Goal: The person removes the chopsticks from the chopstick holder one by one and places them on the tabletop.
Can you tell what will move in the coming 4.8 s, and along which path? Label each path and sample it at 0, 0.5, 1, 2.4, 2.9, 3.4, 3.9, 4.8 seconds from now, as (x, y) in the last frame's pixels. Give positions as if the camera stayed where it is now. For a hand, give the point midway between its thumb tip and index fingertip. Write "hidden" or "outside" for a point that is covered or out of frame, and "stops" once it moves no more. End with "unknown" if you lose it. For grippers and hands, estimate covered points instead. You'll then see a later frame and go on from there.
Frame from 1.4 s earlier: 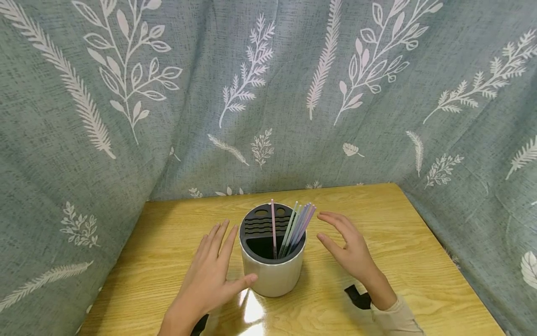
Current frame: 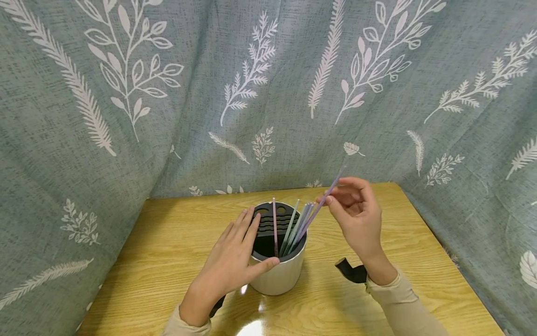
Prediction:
purple chopstick: (319, 207) (344, 210) (332, 244) stops
pink chopstick: hidden hidden hidden (304, 230) (313, 219) (361, 187) (345, 229) (334, 243)
right hand: (325, 190) (342, 185) (320, 214) (304, 222) (314, 207) (373, 167) (335, 196) (323, 213)

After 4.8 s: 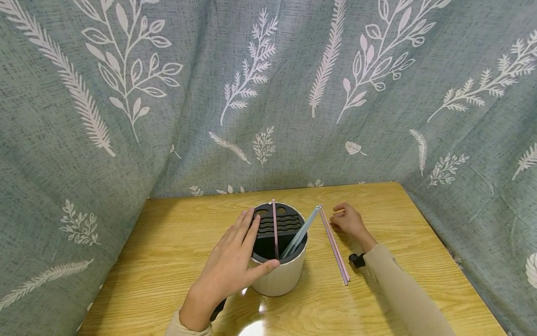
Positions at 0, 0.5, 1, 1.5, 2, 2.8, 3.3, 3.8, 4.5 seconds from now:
purple chopstick: hidden hidden (304, 233) (314, 218) (360, 196) (345, 234) (340, 241) stops
right hand: (324, 213) (320, 206) (307, 218) (317, 205) (378, 166) (332, 200) (324, 208) (325, 199) (307, 218)

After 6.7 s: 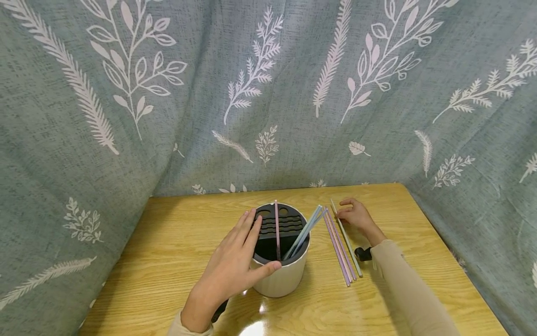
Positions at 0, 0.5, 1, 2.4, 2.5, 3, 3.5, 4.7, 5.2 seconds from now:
blue chopstick: hidden hidden hidden (373, 195) (371, 201) (353, 227) (347, 234) (344, 246) (344, 246)
right hand: (331, 208) (333, 207) (321, 214) (386, 170) (378, 173) (343, 195) (332, 206) (314, 217) (307, 220)

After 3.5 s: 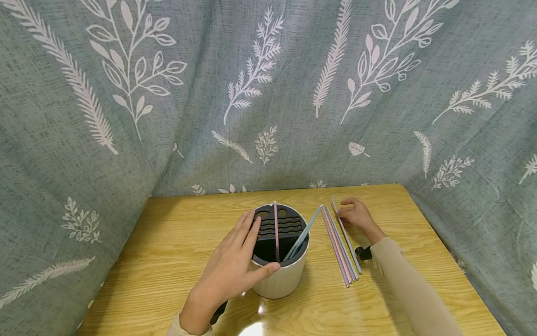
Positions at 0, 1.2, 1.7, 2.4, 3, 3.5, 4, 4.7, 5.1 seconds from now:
blue chopstick: (347, 235) (341, 246) stops
green chopstick: hidden (302, 235) (303, 236) (373, 193) (354, 224) (348, 235) (346, 237) stops
right hand: (331, 207) (314, 218) (307, 220) (387, 170) (345, 191) (333, 203) (330, 208) (330, 204) (317, 214)

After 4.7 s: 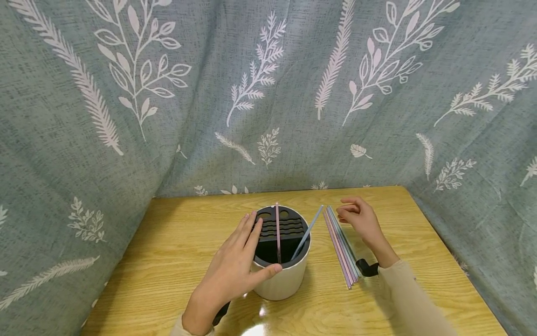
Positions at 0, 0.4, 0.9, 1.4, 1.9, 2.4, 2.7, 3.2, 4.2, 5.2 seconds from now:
blue chopstick: (307, 233) (307, 233) (307, 232) (340, 196) (359, 210) (354, 230) (351, 236) (345, 241) stops
right hand: (332, 205) (319, 214) (308, 218) (359, 172) (359, 176) (344, 197) (336, 205) (334, 207) (291, 213) (273, 218)

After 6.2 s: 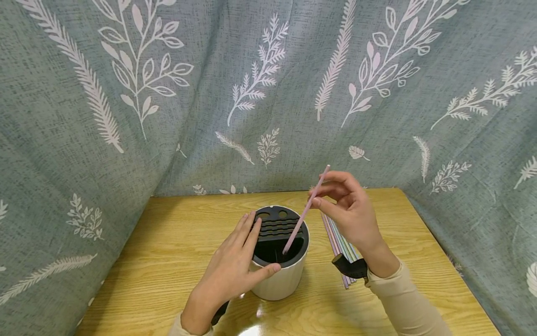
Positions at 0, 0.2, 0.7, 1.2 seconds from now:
pink chopstick: (306, 210) (324, 199) (367, 192) (368, 212)
right hand: (310, 190) (332, 178) (373, 166) (362, 183)

